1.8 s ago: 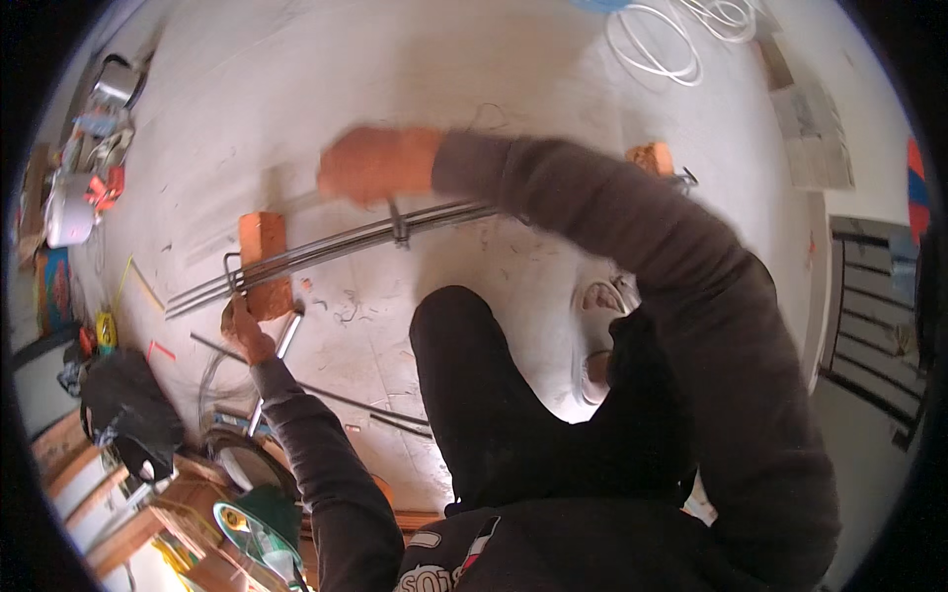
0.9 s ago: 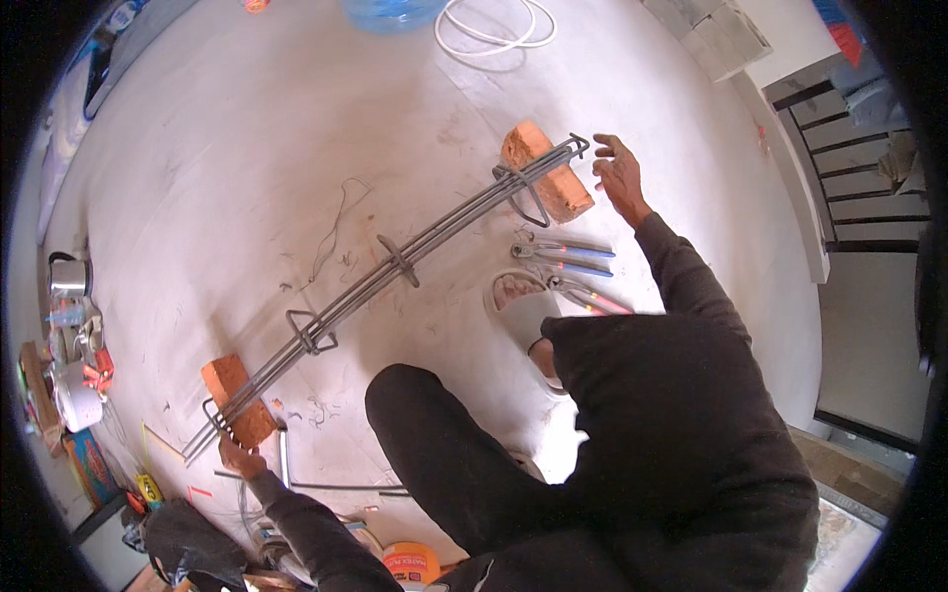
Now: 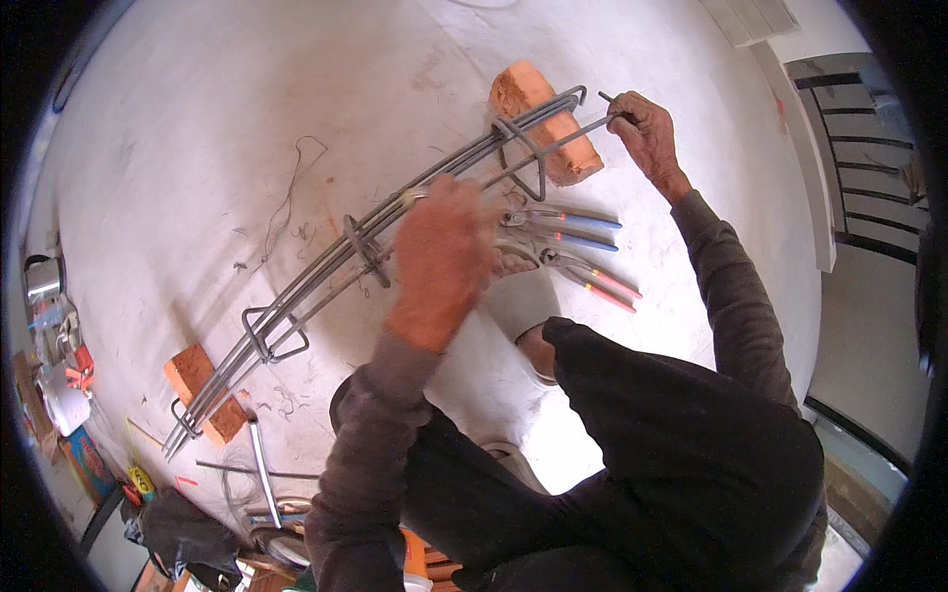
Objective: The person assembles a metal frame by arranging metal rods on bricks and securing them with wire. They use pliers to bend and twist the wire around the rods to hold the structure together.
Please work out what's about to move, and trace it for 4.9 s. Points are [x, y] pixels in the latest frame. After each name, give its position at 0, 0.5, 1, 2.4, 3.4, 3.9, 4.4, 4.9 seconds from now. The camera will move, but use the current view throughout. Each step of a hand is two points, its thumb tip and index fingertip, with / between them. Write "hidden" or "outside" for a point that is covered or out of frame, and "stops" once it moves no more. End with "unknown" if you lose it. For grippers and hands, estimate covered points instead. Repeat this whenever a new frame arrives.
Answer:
hooked steel rod: [364, 271] [376, 268] [381, 267] [354, 258] [347, 260] [338, 265] [338, 270] [336, 296]
square rebar stirrup: [520, 157] [519, 142] [538, 128] [516, 117] [409, 221] stops
square rebar stirrup: [275, 334] [275, 334] [275, 334] [275, 334] [279, 328] [263, 331] [249, 321] [255, 332]
left hand: [490, 205]/[479, 201] [551, 156]/[527, 171] [559, 158]/[545, 152] [545, 136]/[531, 141] [266, 282]/[262, 290] [237, 297]/[240, 286] [223, 300]/[219, 290] [229, 323]/[227, 315]
right hand: [614, 124]/[615, 120] [617, 127]/[620, 123] [622, 123]/[622, 111] [620, 111]/[621, 113] [615, 112]/[620, 111] [609, 101]/[621, 99] [600, 111]/[609, 110] [549, 153]/[534, 138]

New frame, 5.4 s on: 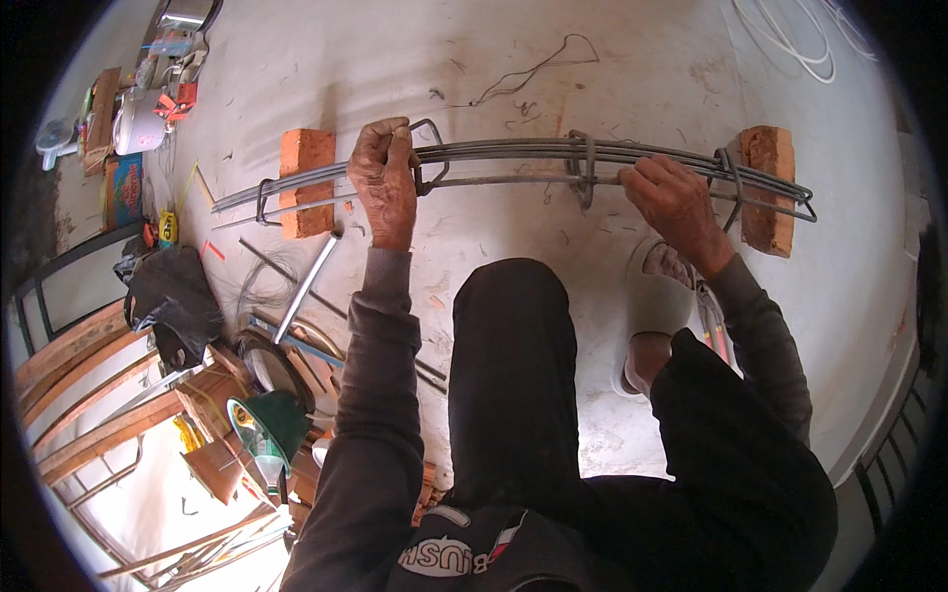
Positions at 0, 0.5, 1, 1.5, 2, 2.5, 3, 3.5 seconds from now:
hooked steel rod: [518, 179] [529, 180] [535, 177] [535, 177] [538, 174] [550, 172] stops
square rebar stirrup: [425, 155] [429, 178] stops
left hand: [408, 130]/[405, 123] [577, 215]/[571, 173] [578, 203]/[577, 171] [577, 194]/[577, 171] [589, 211]/[573, 171] [590, 207]/[587, 159] [595, 204]/[584, 160] [587, 206]/[580, 172]
right hand: [635, 185]/[633, 179] [627, 195]/[627, 175] [585, 203]/[602, 180] [587, 195]/[604, 180] [613, 175]/[617, 162] [625, 180]/[636, 171] [624, 179]/[634, 176] [623, 185]/[629, 175]

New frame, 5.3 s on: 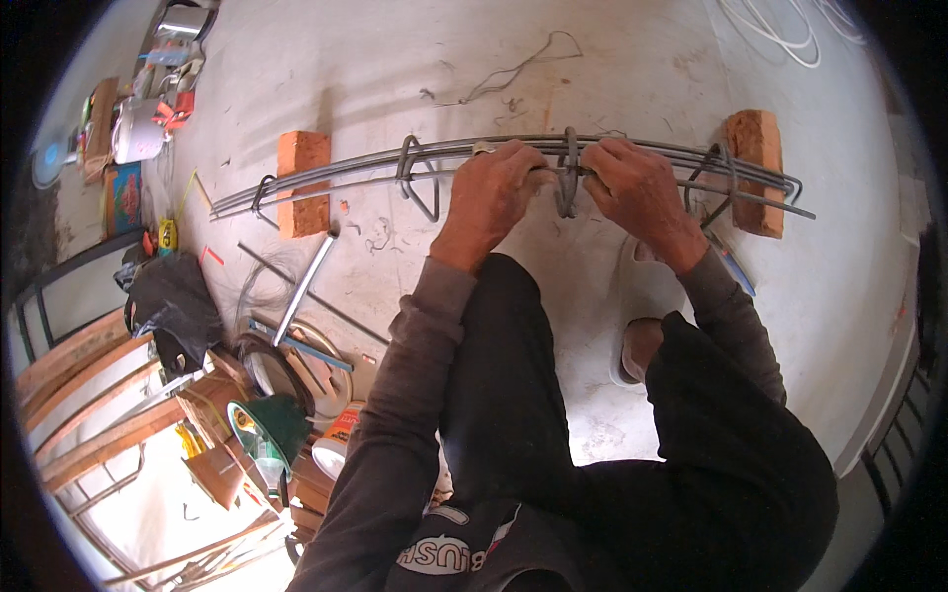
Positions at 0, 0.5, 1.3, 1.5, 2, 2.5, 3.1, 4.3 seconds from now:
hooked steel rod: [515, 169] [567, 173] [562, 168] [561, 169] [559, 169] [550, 177] [567, 177] [559, 179]
square rebar stirrup: [713, 184] [713, 184] [713, 184] [713, 184] [713, 184] [708, 185] [710, 175] [736, 185]
right hand: [589, 175]/[588, 163] [583, 177]/[587, 173] [583, 180]/[589, 175] [582, 178]/[590, 174] [586, 177]/[591, 174] [728, 205]/[731, 202] [711, 216]/[706, 209] [712, 216]/[713, 202]

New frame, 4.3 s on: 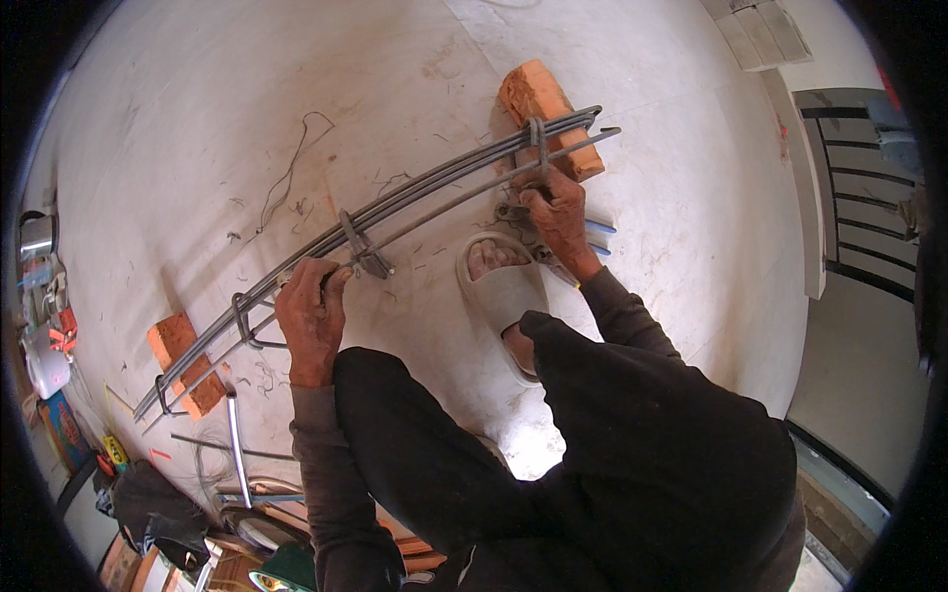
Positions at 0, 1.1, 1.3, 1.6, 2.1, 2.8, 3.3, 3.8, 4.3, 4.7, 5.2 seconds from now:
left hand: [345, 269]/[335, 272] [351, 276]/[331, 274] [348, 275]/[331, 275] [346, 276]/[330, 276] [343, 275]/[329, 276] [336, 228]/[330, 231] [334, 221]/[324, 226] [334, 217]/[326, 232] [341, 227]/[329, 236] stops
right hand: [529, 194]/[524, 181] [539, 187]/[547, 184] [542, 187]/[550, 185] [544, 186]/[551, 182] [565, 185]/[562, 178] [607, 116]/[595, 111] [607, 101]/[598, 103] [618, 84]/[602, 95] [615, 95]/[601, 97] [628, 142]/[616, 135] [627, 140]/[618, 142]

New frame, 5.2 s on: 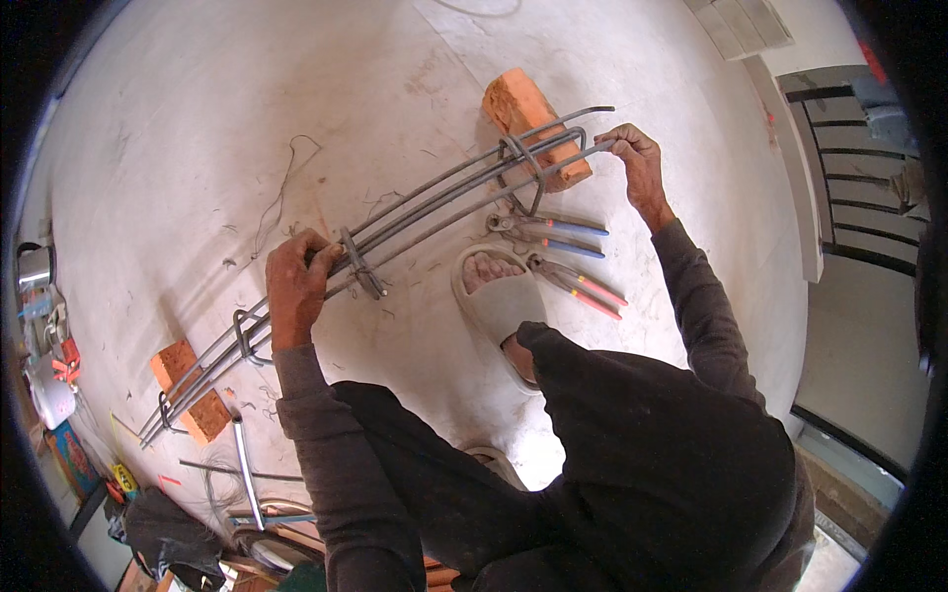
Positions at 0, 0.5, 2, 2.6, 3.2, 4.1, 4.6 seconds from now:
right hand: [612, 140]/[604, 143] [612, 139]/[605, 142] [607, 100]/[599, 103] [599, 104]/[592, 101] [597, 106]/[588, 96] [602, 128]/[593, 120] [570, 150]/[569, 134]

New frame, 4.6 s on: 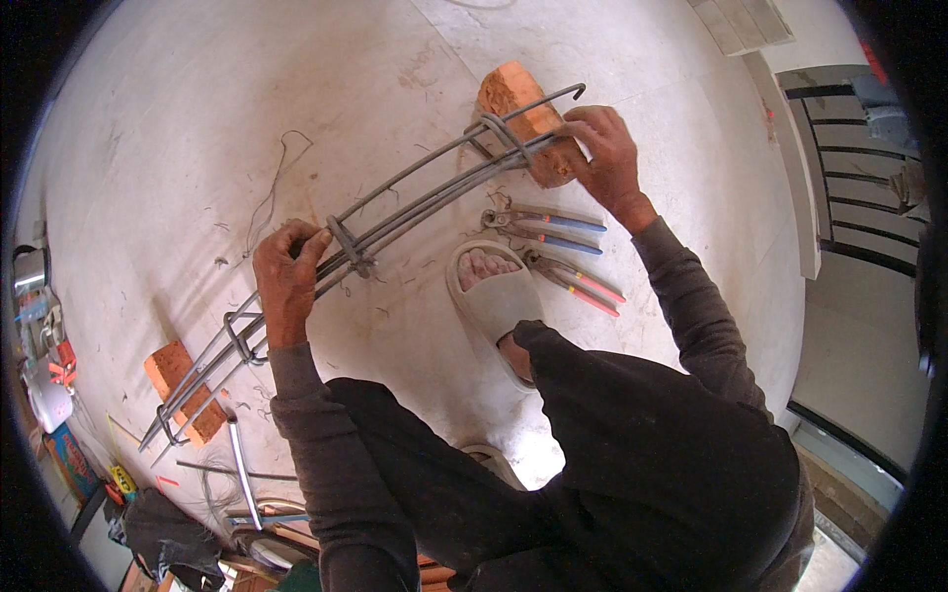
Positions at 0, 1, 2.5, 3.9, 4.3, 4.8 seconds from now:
hooked steel rod: [355, 266] [290, 321] [290, 321] [331, 276] stops
hooked steel rod: [341, 218] [309, 250] [317, 230] stops
left hand: [326, 234]/[318, 241] [342, 223]/[335, 229] [237, 381]/[238, 382] [357, 276]/[347, 265] stops
right hand: [570, 145]/[569, 129] [564, 142]/[565, 133] [525, 222]/[516, 214] [556, 218]/[549, 204] [557, 219]/[551, 201] [556, 254]/[555, 230]

